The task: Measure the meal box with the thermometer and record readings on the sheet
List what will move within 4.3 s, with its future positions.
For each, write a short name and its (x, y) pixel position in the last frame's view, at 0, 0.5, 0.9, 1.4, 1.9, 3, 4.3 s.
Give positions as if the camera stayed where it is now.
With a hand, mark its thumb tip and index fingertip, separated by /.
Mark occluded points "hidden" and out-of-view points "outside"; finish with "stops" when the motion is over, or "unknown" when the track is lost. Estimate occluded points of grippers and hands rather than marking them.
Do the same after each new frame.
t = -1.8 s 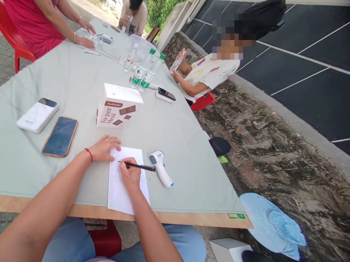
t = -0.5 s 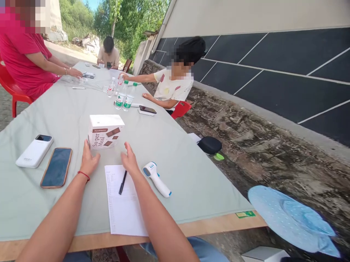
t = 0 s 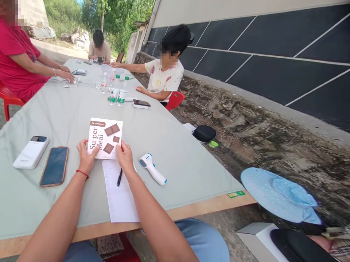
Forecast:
white and brown Super Meal box: (105, 138) (110, 143) (112, 143) (113, 143) (113, 143) (110, 141) (101, 134)
white and blue infrared thermometer: (151, 169) (149, 163) (128, 153) (122, 152) (123, 152) (133, 153) (152, 166)
left hand: (99, 146)/(90, 141) (107, 154)/(98, 142) (109, 154)/(103, 143) (109, 156)/(103, 145) (109, 156)/(103, 144) (107, 153)/(98, 142) (98, 149)/(86, 142)
right hand: (118, 146)/(116, 141) (149, 168)/(151, 166) (122, 157)/(121, 162) (118, 156)/(118, 163) (116, 156)/(116, 158) (124, 160)/(124, 164) (146, 168)/(147, 165)

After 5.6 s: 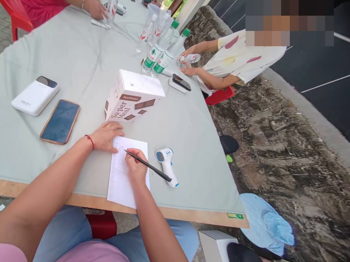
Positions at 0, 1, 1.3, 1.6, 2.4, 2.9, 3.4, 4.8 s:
black pen: (148, 165) (141, 161) stops
right hand: (128, 154)/(127, 152) (123, 155)/(122, 157) (123, 155)/(122, 157) (123, 156)/(122, 158) (124, 156)/(123, 158) (124, 156)/(123, 158) (124, 156)/(123, 158) (127, 155)/(126, 158)

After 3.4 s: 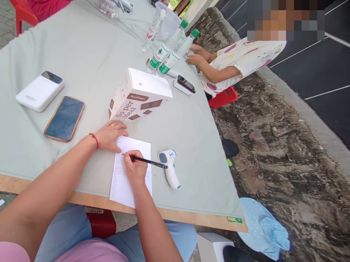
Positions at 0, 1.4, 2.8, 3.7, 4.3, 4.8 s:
white and brown Super Meal box: (139, 95) (139, 95) (133, 97) (125, 118) (128, 119) (129, 119)
white and blue infrared thermometer: (170, 167) (170, 167) (166, 159) (174, 150) (159, 134) (156, 135)
black pen: (147, 161) (150, 162) (158, 174) stops
left hand: (119, 152)/(127, 138) (119, 152)/(127, 138) (123, 122)/(109, 93) (114, 126)/(108, 114) (117, 127)/(112, 116) (119, 129)/(113, 117)
right hand: (127, 155)/(126, 157) (130, 155)/(129, 158) (160, 165)/(169, 160) (157, 148)/(147, 155) (145, 135)/(140, 146) (144, 137)/(139, 145)

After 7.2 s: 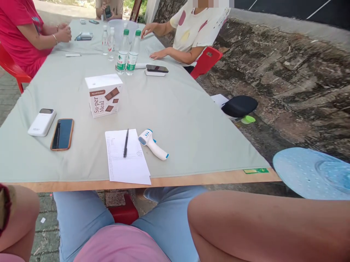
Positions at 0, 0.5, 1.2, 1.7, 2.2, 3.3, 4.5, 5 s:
black pen: (126, 143) (126, 143) (128, 136) (141, 151) (145, 147) (137, 151) (136, 150) (135, 149)

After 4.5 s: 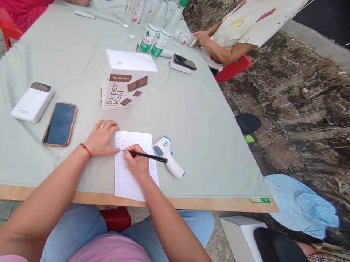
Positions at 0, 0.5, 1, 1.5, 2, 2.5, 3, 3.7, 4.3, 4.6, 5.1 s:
white and brown Super Meal box: (127, 80) (127, 80) (127, 80) (127, 80) (127, 80) (127, 80) (127, 89) (125, 104) (127, 105) stops
white and blue infrared thermometer: (168, 157) (168, 157) (168, 157) (168, 157) (168, 157) (168, 157) (162, 150) (157, 148) (147, 142) (149, 125) (143, 121)
black pen: (146, 156) (146, 156) (146, 156) (149, 156) (149, 157) (133, 155) stops
left hand: (118, 150)/(119, 133) (118, 150)/(119, 132) (118, 150)/(119, 132) (118, 150)/(119, 132) (118, 150)/(119, 132) (111, 131)/(109, 119) unknown
right hand: (127, 153)/(127, 154) (127, 153)/(127, 154) (127, 153)/(127, 154) (129, 153)/(129, 154) (130, 151)/(129, 153) (154, 145)/(147, 132) (161, 157)/(164, 150) (156, 151)/(145, 148) (142, 144)/(136, 140) (138, 130)/(136, 138) (134, 123)/(131, 125)

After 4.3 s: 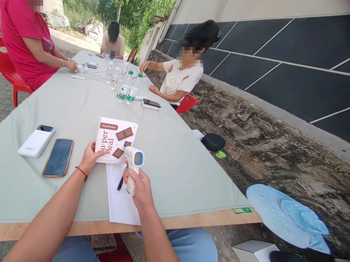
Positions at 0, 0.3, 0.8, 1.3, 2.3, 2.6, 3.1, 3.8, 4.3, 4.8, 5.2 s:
white and brown Super Meal box: (115, 140) (115, 141) (116, 142) (118, 142) (117, 142) (118, 142) (114, 135) (108, 127) (110, 129) stops
white and blue infrared thermometer: (133, 166) (132, 153) (128, 151) (130, 152) (130, 153) (131, 153) (156, 169) (156, 170) (157, 176) stops
black pen: (122, 180) (122, 180) (122, 180) (122, 180) (122, 180) (122, 180) (122, 180) (122, 180) (127, 177) (140, 179) (141, 174)
white paper record sheet: (122, 194) (122, 194) (122, 194) (122, 194) (122, 194) (122, 194) (122, 194) (122, 194) (122, 194) (130, 190) (130, 183)
right hand: (129, 168)/(126, 165) (125, 158)/(125, 164) (122, 152)/(121, 153) (123, 153)/(121, 152) (122, 154)/(121, 152) (123, 156)/(122, 158) (144, 174)/(139, 175) (150, 177)/(153, 168) (125, 169)/(127, 162) (136, 166)/(137, 159) (125, 169)/(123, 166)

